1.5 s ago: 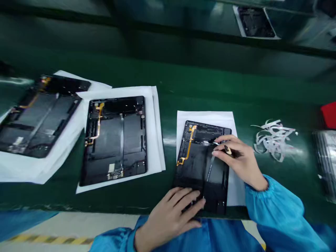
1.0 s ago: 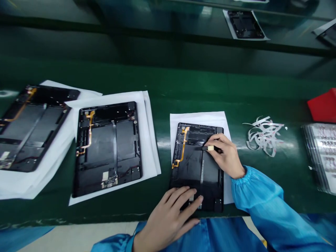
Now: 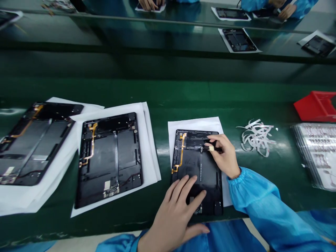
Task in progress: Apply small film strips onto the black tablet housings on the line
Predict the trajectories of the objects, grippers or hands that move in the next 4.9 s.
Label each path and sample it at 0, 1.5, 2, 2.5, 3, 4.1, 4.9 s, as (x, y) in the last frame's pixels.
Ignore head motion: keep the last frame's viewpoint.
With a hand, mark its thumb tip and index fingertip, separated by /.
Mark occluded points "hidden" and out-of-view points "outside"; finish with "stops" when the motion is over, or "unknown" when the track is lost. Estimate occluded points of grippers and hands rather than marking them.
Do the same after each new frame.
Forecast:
black tablet housing on white sheet: (197, 172) (187, 146) (173, 79) (128, 65) stops
black tablet housing on white sheet: (109, 159) (109, 159) (109, 159) (113, 157) (114, 158) (186, 157) (198, 174)
black tweezer tool with cream tape: (212, 148) (233, 139) (223, 140) (197, 146) (159, 103) (228, 139) (237, 148)
left hand: (208, 228)/(205, 191) (170, 129)/(166, 124) (154, 64)/(148, 59) (92, 169)/(81, 161) (85, 174)/(90, 178) (153, 166)/(149, 149) (212, 146)/(214, 138)
right hand: (208, 145)/(206, 138) (231, 138)/(230, 128) (223, 138)/(219, 133) (201, 146)/(194, 140) (162, 104)/(155, 99) (220, 130)/(216, 136) (221, 147)/(221, 148)

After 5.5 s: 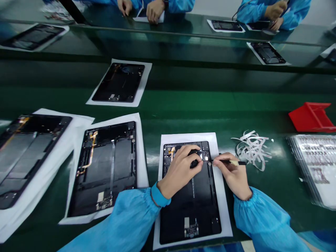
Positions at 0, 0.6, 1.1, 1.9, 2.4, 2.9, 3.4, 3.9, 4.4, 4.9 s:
black tweezer tool with cream tape: (231, 162) (230, 162) (227, 163) (230, 163) (236, 161) (210, 197) outside outside (222, 214) (280, 169)
white film backing strip: hidden hidden hidden hidden hidden hidden (199, 226) (197, 213) (204, 212) (263, 157)
left hand: (201, 160)/(202, 164) (200, 160)/(201, 163) (199, 161)/(200, 164) (199, 161)/(200, 164) (195, 158)/(198, 153) (184, 250)/(197, 241) (199, 245)/outside (193, 243)/(207, 236) outside unknown
right hand: (215, 160)/(215, 162) (213, 161)/(213, 161) (211, 162)/(211, 161) (214, 161)/(213, 161) (234, 154)/(221, 160) (204, 194)/(194, 197) outside/(193, 246) outside/(203, 225) (220, 209)/(212, 198) (274, 165)/(270, 158)

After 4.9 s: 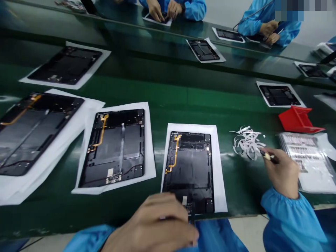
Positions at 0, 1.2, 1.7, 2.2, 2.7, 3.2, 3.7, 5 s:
black tweezer tool with cream tape: (268, 156) (201, 156) (200, 157) (200, 158) (209, 150) (196, 148) (197, 149) (212, 145)
right hand: (264, 153)/(261, 148) (200, 156)/(195, 156) (200, 156)/(194, 156) (199, 156)/(193, 156) (204, 147)/(201, 142) (193, 148)/(191, 149) (196, 146)/(190, 147) (210, 137)/(212, 136)

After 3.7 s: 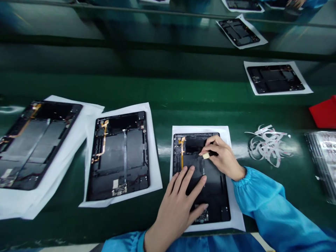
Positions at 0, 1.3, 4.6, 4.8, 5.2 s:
black tablet housing on white sheet: (200, 178) (201, 178) (113, 73) stops
black tablet housing on white sheet: (275, 78) (275, 78) (214, 72) (229, 73) (224, 70)
black tweezer tool with cream tape: (207, 155) (224, 149) hidden hidden hidden
left hand: (206, 202)/(206, 178) (158, 185)/(162, 166) (215, 143)/(213, 133) (212, 145)/(211, 135) (210, 146)/(214, 137)
right hand: (206, 152)/(199, 153) (222, 140)/(224, 138) (201, 83)/(204, 85) (201, 90)/(207, 87) (195, 92)/(199, 86)

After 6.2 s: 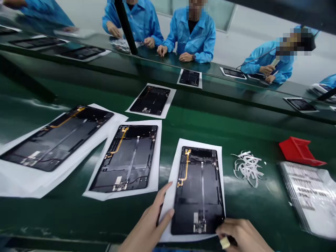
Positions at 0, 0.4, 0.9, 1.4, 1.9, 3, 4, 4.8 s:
black tablet housing on white sheet: (198, 190) (198, 197) stops
black tweezer tool with cream tape: (225, 242) (250, 178) (233, 172) (233, 171) (234, 170) (232, 173) (235, 169) (233, 169)
left hand: (167, 207)/(169, 182) (201, 177)/(205, 167) (209, 167)/(211, 170) (208, 168)/(209, 171) (206, 170)/(208, 172) (205, 170)/(207, 172) (208, 170)/(208, 172) (207, 167)/(208, 171)
right hand: (227, 240)/(216, 245) (246, 174)/(231, 179) (220, 168)/(220, 169) (219, 169)/(219, 171) (220, 168)/(221, 169) (218, 170)/(218, 171) (221, 168)/(222, 166) (219, 168)/(220, 168)

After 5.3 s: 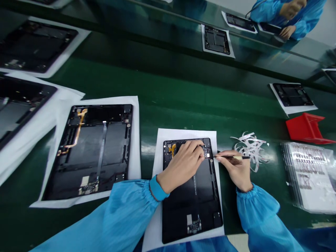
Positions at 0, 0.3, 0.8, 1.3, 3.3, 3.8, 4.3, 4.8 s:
black tweezer tool with cream tape: (234, 157) (232, 158) (229, 162) (232, 160) hidden (220, 214) (269, 168) (209, 192)
white film backing strip: hidden hidden hidden hidden (206, 214) (206, 209) (255, 158) hidden
left hand: (203, 156)/(203, 159) (202, 156)/(202, 159) (201, 158)/(202, 160) (200, 158)/(202, 160) (208, 237)/(212, 233) outside outside (197, 184)/(196, 180)
right hand: (217, 156)/(218, 155) (215, 158)/(215, 156) (212, 160)/(213, 159) (217, 159)/(217, 159) unknown

